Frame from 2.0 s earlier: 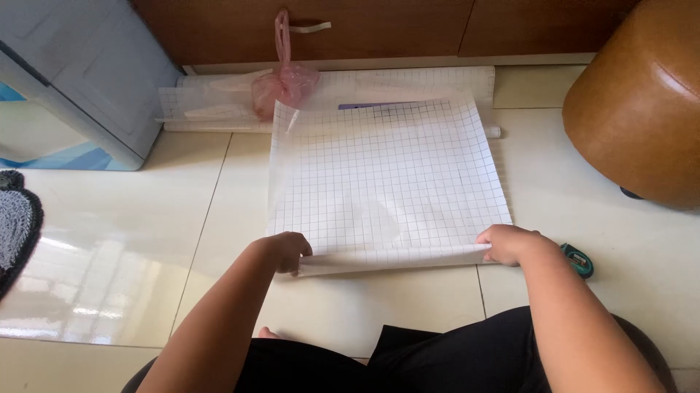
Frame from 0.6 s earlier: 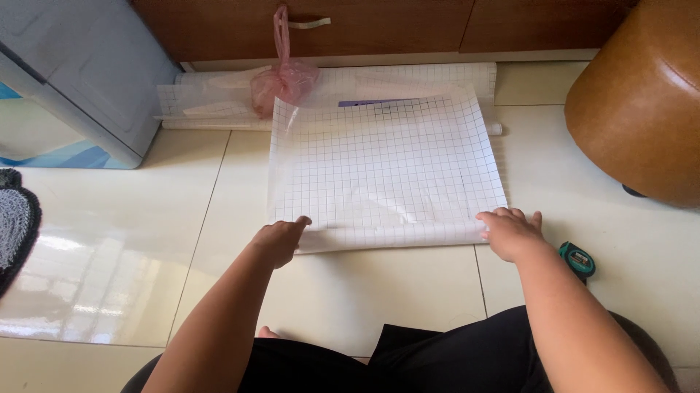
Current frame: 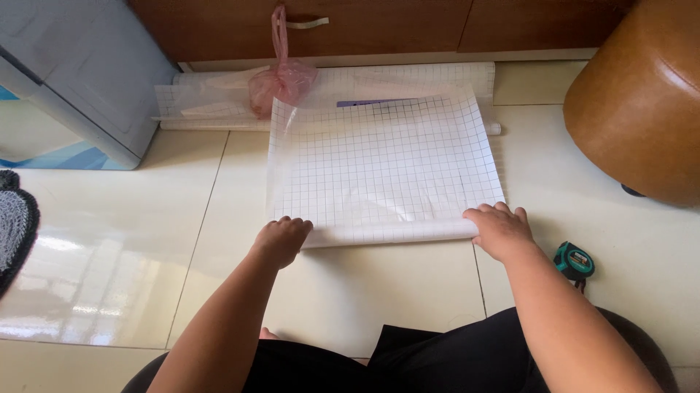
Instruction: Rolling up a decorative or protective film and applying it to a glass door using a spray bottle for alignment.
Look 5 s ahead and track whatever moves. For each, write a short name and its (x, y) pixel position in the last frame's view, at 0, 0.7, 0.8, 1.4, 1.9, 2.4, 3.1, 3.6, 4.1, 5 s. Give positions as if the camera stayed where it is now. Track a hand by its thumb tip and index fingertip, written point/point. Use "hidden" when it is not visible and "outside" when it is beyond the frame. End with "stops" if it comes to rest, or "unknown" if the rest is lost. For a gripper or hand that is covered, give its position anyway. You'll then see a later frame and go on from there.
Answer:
white grid-backed film sheet: (385, 175) (387, 197) (387, 197) (386, 190) (384, 186) (384, 181) (386, 204) stops
left hand: (294, 252)/(304, 232) (289, 275)/(301, 251) (292, 276)/(299, 246) (291, 263)/(299, 239) (286, 255)/(296, 233) (291, 251)/(301, 230) (287, 271)/(298, 249) (287, 261)/(296, 243) (293, 260)/(302, 236) (304, 262)/(296, 242)
right hand: (477, 238)/(466, 218) (484, 257)/(477, 239) (484, 257)/(480, 238) (472, 251)/(469, 225) (493, 232)/(479, 215) (486, 232)/(473, 216) (495, 255)/(483, 234) (491, 236)/(480, 224) (485, 235)/(517, 202) (496, 219)/(520, 209)

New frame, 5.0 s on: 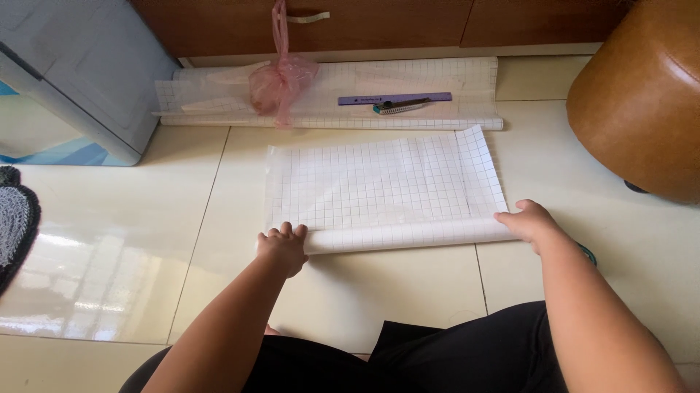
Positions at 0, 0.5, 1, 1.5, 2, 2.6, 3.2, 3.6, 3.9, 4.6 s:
white grid-backed film sheet: (387, 195) (387, 195) (387, 189) (387, 184) (390, 211) (389, 211) (389, 200) (388, 199) (388, 197) (387, 221)
left hand: (306, 257)/(298, 236) (306, 256)/(297, 236) (302, 244)/(300, 225) (297, 240)/(303, 227) (300, 263)/(306, 250) (296, 263)/(304, 237) (305, 237)/(309, 222) (304, 244)/(309, 223) (300, 237)/(308, 221) (296, 262)/(304, 236)
right hand: (498, 214)/(522, 205) (494, 218)/(514, 206) (474, 228)/(472, 207) (475, 224)/(462, 218) (485, 238)/(471, 230) (477, 245)/(474, 228) (473, 226)/(469, 205) (471, 226)/(463, 211) (477, 221)/(465, 216) (478, 240)/(475, 228)

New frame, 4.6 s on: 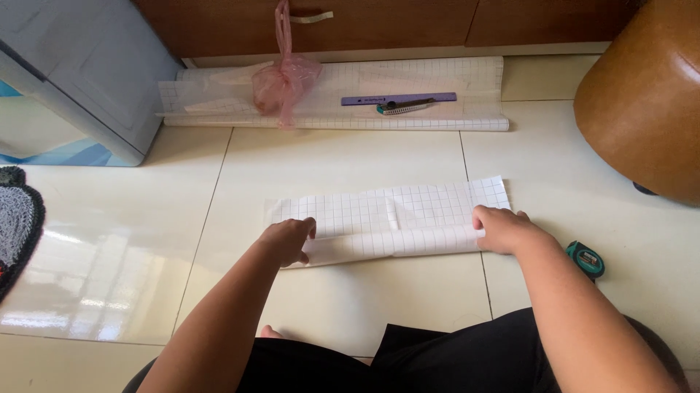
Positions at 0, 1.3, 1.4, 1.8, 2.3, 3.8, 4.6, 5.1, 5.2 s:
white grid-backed film sheet: (392, 224) (394, 233) (392, 237) (393, 237) (393, 231) (306, 172) (217, 151) (348, 144) (328, 190)
left hand: (299, 265)/(308, 238) (291, 258)/(307, 245) (294, 263)/(310, 247) (299, 259)/(312, 236) (305, 251)/(307, 229) (357, 195)/(334, 191) (312, 196)/(296, 204) (328, 199)/(300, 170) (309, 215)/(299, 188)
right hand: (484, 243)/(481, 231) (482, 248)/(474, 236) (485, 251)/(477, 240) (482, 245)/(477, 219) (473, 233)/(472, 216) (392, 237)/(402, 207) (392, 282)/(403, 221) (449, 195)/(447, 178) (543, 162)/(514, 159)

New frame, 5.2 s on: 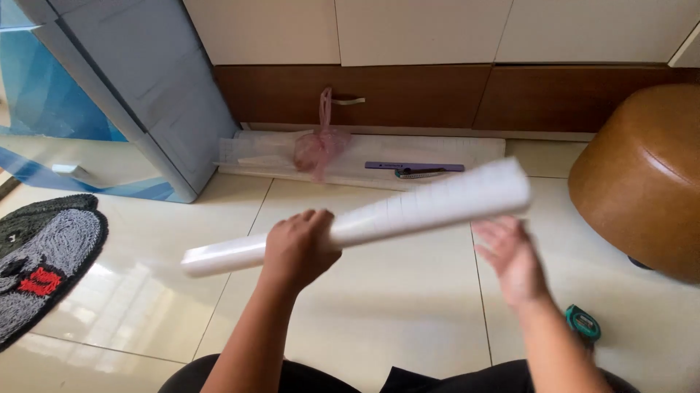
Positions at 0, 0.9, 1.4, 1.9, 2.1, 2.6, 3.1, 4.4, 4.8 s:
white grid-backed film sheet: (350, 227) (356, 184) (315, 231) (312, 247) (317, 256) (374, 214) (312, 232) (313, 221) (316, 225)
teal and black tape measure: (583, 324) (583, 324) (583, 324) (583, 324) (583, 324) (583, 324) (583, 324) (468, 172) (467, 165)
left hand: (332, 247)/(327, 224) (350, 242)/(336, 223) (345, 223)/(342, 231) (237, 196)/(223, 185) (203, 200)/(187, 191) (195, 214)/(209, 221) (331, 220)/(328, 223) (328, 210)/(326, 219) (330, 211)/(328, 224)
right hand: (522, 219)/(501, 216) (521, 229)/(523, 221) (397, 321)/(410, 254) (432, 314)/(419, 302) (446, 318)/(423, 296) (459, 302)/(450, 276) (424, 286)/(435, 258) (478, 159)/(468, 173) (482, 171)/(473, 179)

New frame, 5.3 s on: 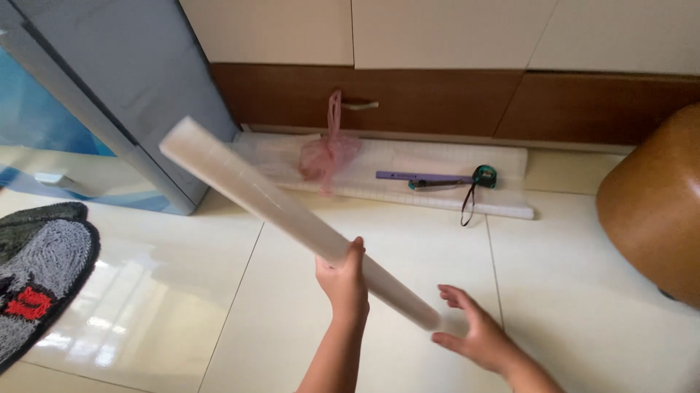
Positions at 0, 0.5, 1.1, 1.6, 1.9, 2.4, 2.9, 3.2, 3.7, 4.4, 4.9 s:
white grid-backed film sheet: (317, 235) (407, 261) (355, 304) (381, 234) (309, 278) (384, 192) (358, 179) (368, 87) (358, 52) outside hidden
left hand: (358, 240)/(348, 244) (392, 295)/(382, 263) (346, 313)/(352, 301) (386, 277)/(367, 259) (305, 253)/(305, 255) (372, 176)/(376, 183) (354, 149)/(361, 159) (376, 40)/(380, 56) (358, 1)/(368, 22) outside unknown
right hand: (434, 339)/(441, 290) (457, 335)/(460, 305) (541, 298)/(518, 277) (472, 323)/(455, 298) (445, 351)/(443, 309) (509, 246)/(507, 240) (489, 196)/(487, 192) (541, 100)/(532, 104) (535, 70)/(529, 70) (595, 54)/(593, 29) unknown

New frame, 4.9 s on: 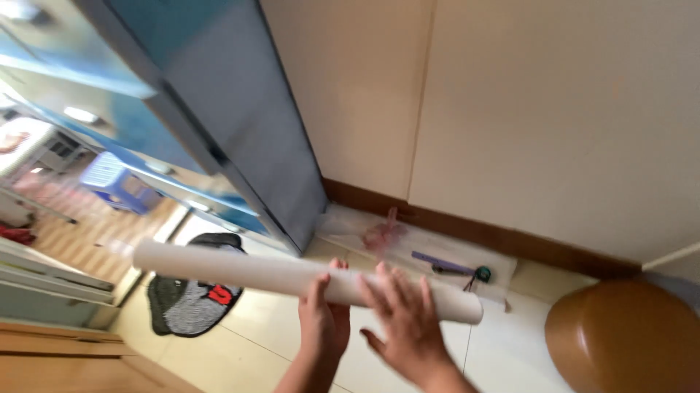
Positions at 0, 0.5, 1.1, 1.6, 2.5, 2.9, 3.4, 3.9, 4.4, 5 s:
white grid-backed film sheet: (308, 279) (165, 287) outside (45, 195) (111, 217) (193, 288) (333, 333) (360, 377) outside outside
left hand: (327, 276)/(335, 263) (189, 269)/(191, 260) (29, 248)/(46, 248) (45, 207)/(32, 196) (115, 344)/(119, 329) outside outside outside outside outside
right hand: (357, 331)/(360, 278) (293, 298)/(291, 233) (129, 270)/(138, 243) (71, 271)/(77, 261) (92, 242)/(97, 239) (174, 321)/(184, 306) (328, 321)/(328, 306) (353, 358)/(356, 353) outside outside

